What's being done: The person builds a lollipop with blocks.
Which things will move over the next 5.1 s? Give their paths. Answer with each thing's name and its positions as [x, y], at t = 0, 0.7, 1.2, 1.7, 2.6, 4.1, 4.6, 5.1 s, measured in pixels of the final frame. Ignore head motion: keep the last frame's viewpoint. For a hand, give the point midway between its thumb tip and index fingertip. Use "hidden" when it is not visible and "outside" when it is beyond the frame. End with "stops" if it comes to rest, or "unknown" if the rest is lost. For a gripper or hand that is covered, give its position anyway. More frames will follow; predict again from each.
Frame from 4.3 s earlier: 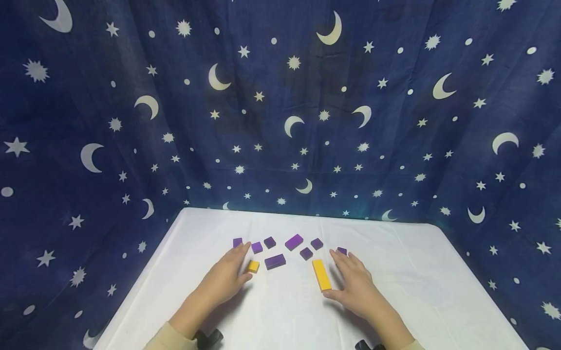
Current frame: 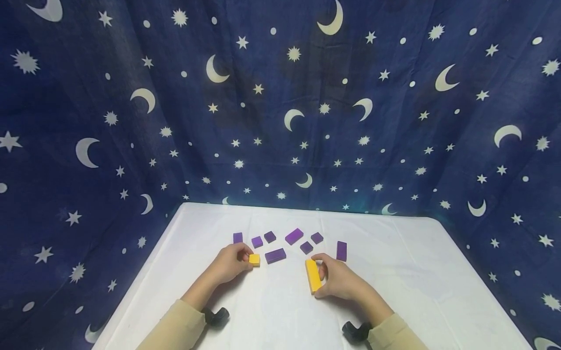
long yellow block: [313, 276] [305, 287] [302, 292] [300, 295] [295, 301] stops
small yellow square block: [254, 260] [265, 264] [274, 270] [278, 272] [282, 273] [289, 275] stops
left hand: [253, 263] [264, 267] [273, 273] [277, 276] [281, 273] [287, 275] stops
right hand: [314, 280] [306, 290] [302, 296] [300, 301] [295, 306] stops

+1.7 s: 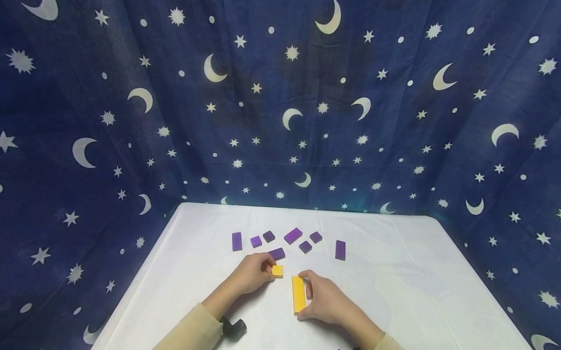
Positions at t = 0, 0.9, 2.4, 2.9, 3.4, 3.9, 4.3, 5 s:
small yellow square block: [277, 271] [281, 272] [288, 275] stops
left hand: [276, 275] [280, 273] [286, 275] stops

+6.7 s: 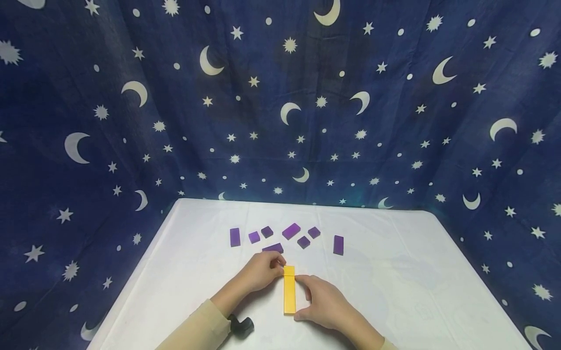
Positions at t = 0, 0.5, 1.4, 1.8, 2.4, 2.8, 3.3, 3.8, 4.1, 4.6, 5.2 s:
purple rectangular block: [273, 250] [273, 250] [273, 250] [273, 250] [273, 250] [274, 251] [277, 253] [282, 256] [285, 259] stops
left hand: [285, 270] [274, 260] [266, 255] [268, 255] [269, 254] [269, 253] [273, 255] [278, 257] stops

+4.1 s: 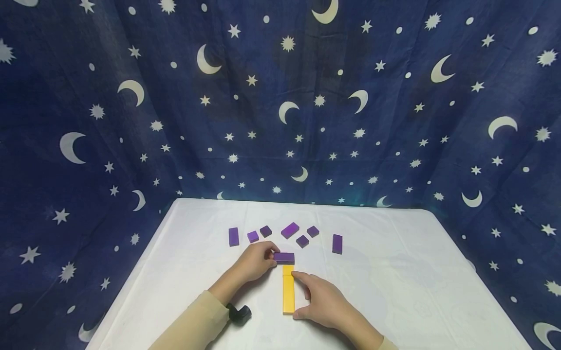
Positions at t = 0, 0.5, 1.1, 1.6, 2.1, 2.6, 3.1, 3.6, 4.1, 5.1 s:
left hand: [280, 259] [281, 261] [281, 258] [281, 259] [282, 259] [282, 259] [281, 257] [283, 261] [288, 273] [292, 278]

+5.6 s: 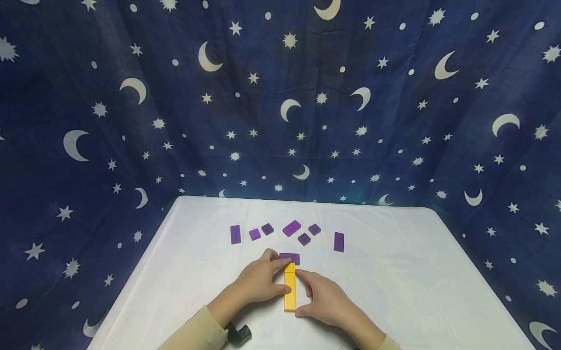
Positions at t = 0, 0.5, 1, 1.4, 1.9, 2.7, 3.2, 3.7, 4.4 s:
right hand: [296, 295] [297, 296] [301, 287] [306, 275] [311, 265] [313, 250] [311, 243] [309, 241] [307, 240]

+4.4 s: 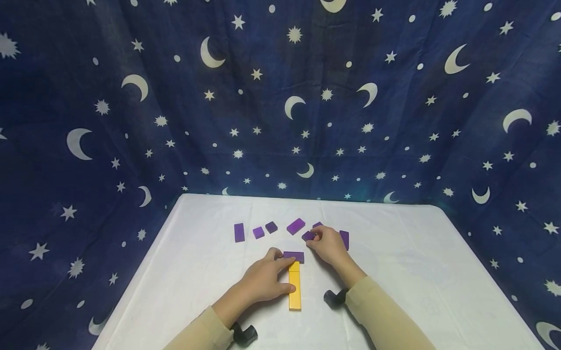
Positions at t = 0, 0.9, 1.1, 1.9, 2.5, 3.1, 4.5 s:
small dark purple square block: [308, 236] [307, 239] [305, 239] [300, 244] stops
right hand: [311, 238] [310, 240] [308, 241] [303, 246] stops

